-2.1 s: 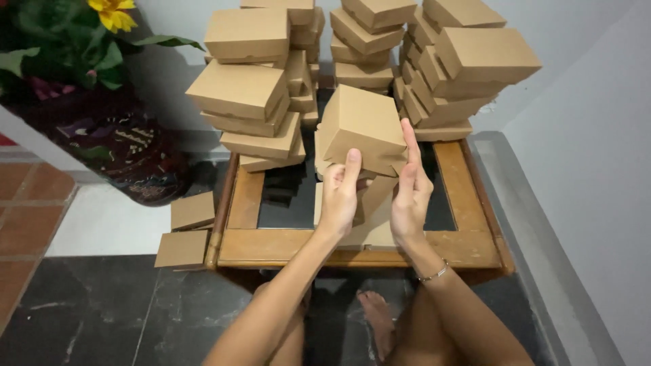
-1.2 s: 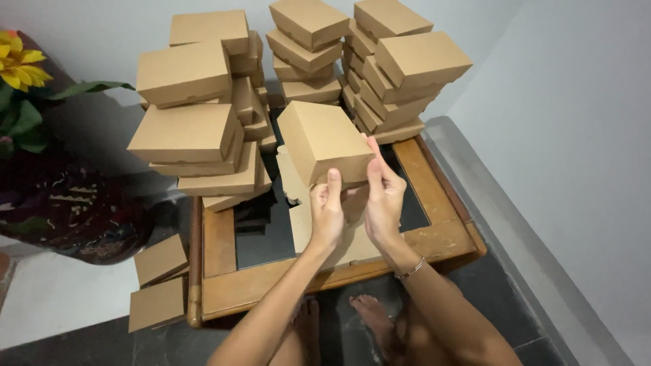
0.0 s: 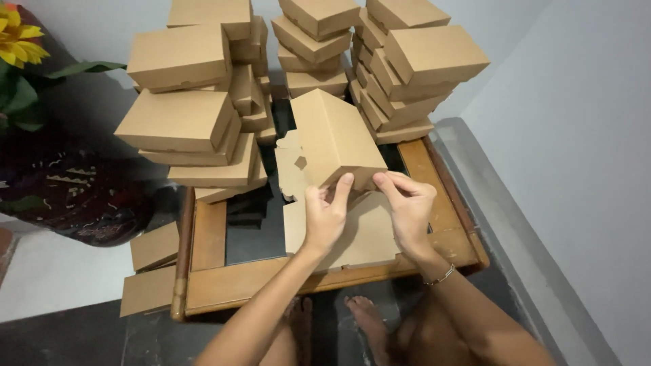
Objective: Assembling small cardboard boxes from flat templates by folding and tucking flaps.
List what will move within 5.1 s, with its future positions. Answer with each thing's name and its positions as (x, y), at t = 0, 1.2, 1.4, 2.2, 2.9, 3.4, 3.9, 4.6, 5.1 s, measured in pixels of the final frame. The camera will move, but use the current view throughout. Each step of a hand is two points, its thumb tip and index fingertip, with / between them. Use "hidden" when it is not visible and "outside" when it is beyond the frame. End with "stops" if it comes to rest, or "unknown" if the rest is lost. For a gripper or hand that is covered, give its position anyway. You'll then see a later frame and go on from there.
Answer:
brown cardboard box: (336, 140) (337, 148) (334, 153) (352, 173) (372, 184) (349, 193) (343, 201) (343, 213) (340, 221)
left hand: (357, 174)/(364, 179) (364, 185)/(361, 176) (378, 192)/(367, 176) (345, 188)/(347, 185) (312, 178)/(281, 141) (323, 187)/(319, 201) (302, 174)/(308, 198) (310, 174)/(313, 201) (310, 172)/(309, 203)
right hand: (374, 177)/(375, 174) (374, 179)/(381, 172) (375, 178)/(380, 173) (395, 172)/(400, 148) (401, 174)/(402, 181) (376, 181)/(375, 195) (394, 168)/(367, 170) (389, 173)/(369, 181) (377, 182)/(368, 180)

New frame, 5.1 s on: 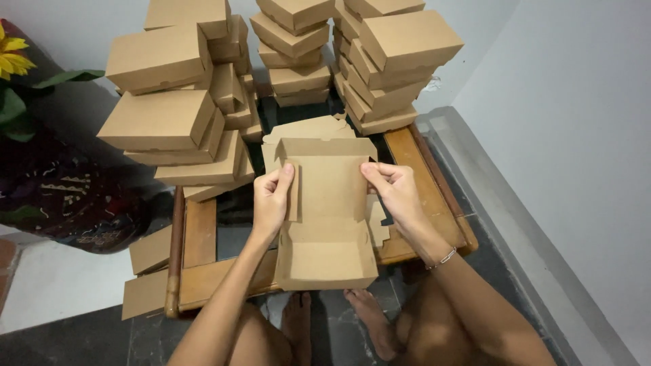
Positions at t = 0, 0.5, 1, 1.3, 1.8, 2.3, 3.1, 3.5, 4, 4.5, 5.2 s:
brown cardboard box: (327, 208) (313, 196) (325, 185) (323, 186) (329, 198) (331, 203) (293, 170) (312, 161) (301, 165) stops
left hand: (294, 162)/(295, 193) (267, 160)/(285, 170) (286, 164)/(290, 192) (287, 161)/(295, 185) (300, 170)/(302, 185) (308, 175)/(301, 190) (265, 167)/(247, 151) (293, 186)/(279, 147) (303, 196)/(301, 160) (291, 191)/(298, 159) (295, 178)/(294, 167)
right hand: (361, 168)/(353, 167) (347, 190)/(344, 189) (358, 179)/(354, 177) (351, 185)/(352, 183) (363, 167)/(357, 169) (358, 165)/(352, 164) (349, 171)/(341, 164) (310, 196)/(296, 176) (304, 191)/(294, 181) (306, 193)/(292, 181) (304, 192)/(294, 189)

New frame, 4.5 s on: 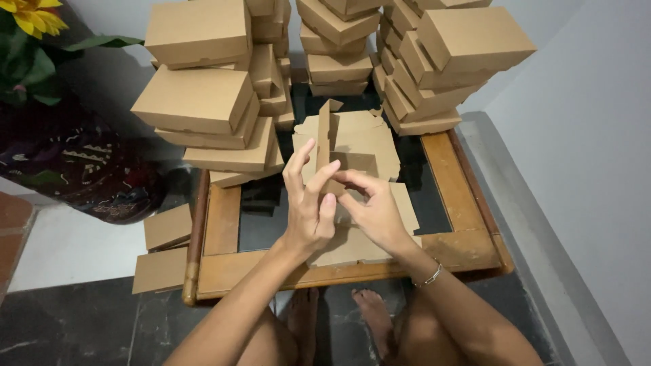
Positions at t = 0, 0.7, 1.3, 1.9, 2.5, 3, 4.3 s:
brown cardboard box: (338, 163) (339, 168) (336, 173) (337, 150) (329, 142) (336, 146) (322, 141)
left hand: (329, 193)/(341, 159) (335, 179)/(336, 168) (325, 181)/(325, 180) (322, 180)/(316, 189) (341, 189)/(338, 194) (363, 198)/(366, 197) (360, 182)/(369, 176)
right hand: (339, 194)/(326, 179) (339, 193)/(329, 189) (342, 193)/(336, 191) (351, 173)/(345, 171) (363, 170)/(355, 167) (375, 184)/(380, 174) (384, 162)/(388, 149)

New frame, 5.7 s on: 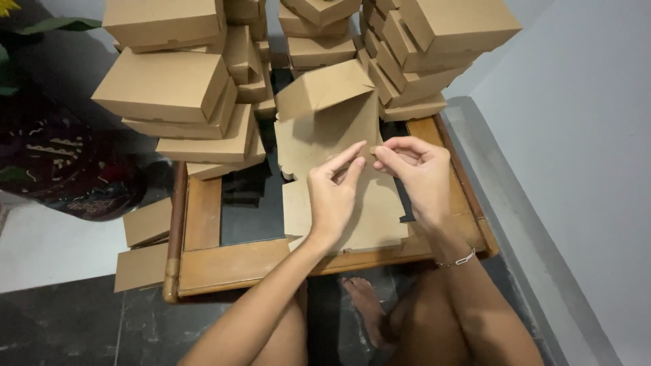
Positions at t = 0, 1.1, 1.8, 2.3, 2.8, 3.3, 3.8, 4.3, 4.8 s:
brown cardboard box: (334, 117) (331, 118) (326, 120) (329, 117) (322, 120) stops
left hand: (364, 162)/(363, 141) (357, 162)/(355, 154) stops
right hand: (378, 152)/(382, 147) (367, 164)/(371, 156) (357, 169)/(360, 163) (357, 166)/(361, 159) (363, 163)/(368, 154) (364, 162)/(369, 155) (364, 163)/(368, 158) (362, 164)/(366, 157) (358, 164)/(363, 157)

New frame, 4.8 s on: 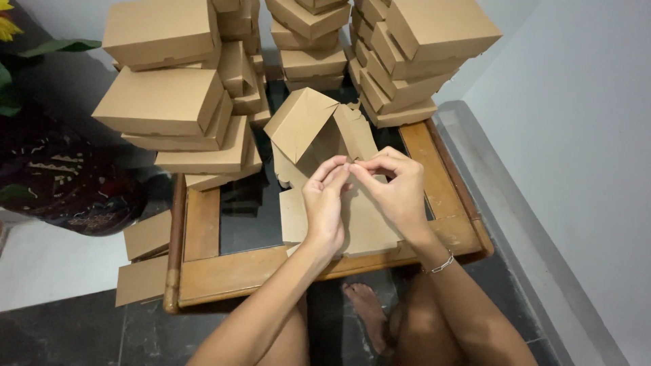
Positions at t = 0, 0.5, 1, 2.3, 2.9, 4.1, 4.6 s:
brown cardboard box: (311, 132) (312, 133) (322, 127) (322, 140) (318, 142) (328, 136) (319, 149)
left hand: (349, 167)/(346, 157) (351, 168)/(346, 157) (355, 169)/(351, 156) (366, 166)/(364, 148) (361, 164)/(356, 147) (365, 167)/(361, 158) (359, 170)/(361, 164)
right hand: (351, 170)/(355, 163) (351, 169)/(353, 164) (357, 169)/(360, 165) (380, 151)/(374, 156) (372, 154)/(367, 151) (374, 168)/(372, 171) (364, 169)/(363, 174)

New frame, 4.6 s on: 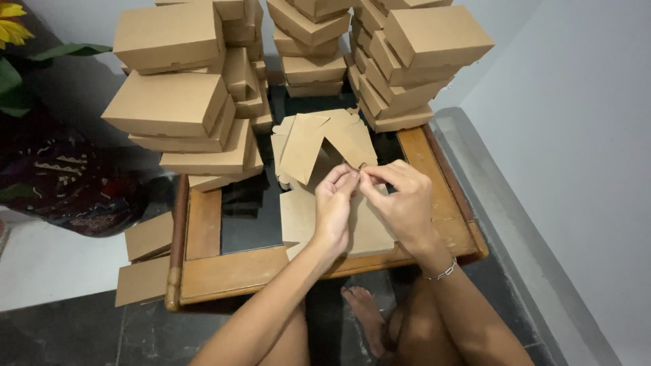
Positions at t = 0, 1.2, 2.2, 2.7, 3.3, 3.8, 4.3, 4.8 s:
brown cardboard box: (320, 153) (324, 143) (313, 155) (310, 163) (319, 175) (324, 174) stops
left hand: (358, 173)/(360, 168) (361, 168)/(367, 160) (361, 164)/(364, 157) (364, 184)/(364, 184) (373, 201)/(373, 197) (371, 207)/(373, 205) (362, 203)/(372, 203) (354, 196)/(371, 181)
right hand: (363, 172)/(362, 177) (363, 168)/(362, 170) (363, 166)/(373, 153) (377, 179)/(375, 185) (378, 194)/(378, 196) (382, 201)/(379, 200) (377, 204)/(376, 203) (377, 194)/(378, 193)

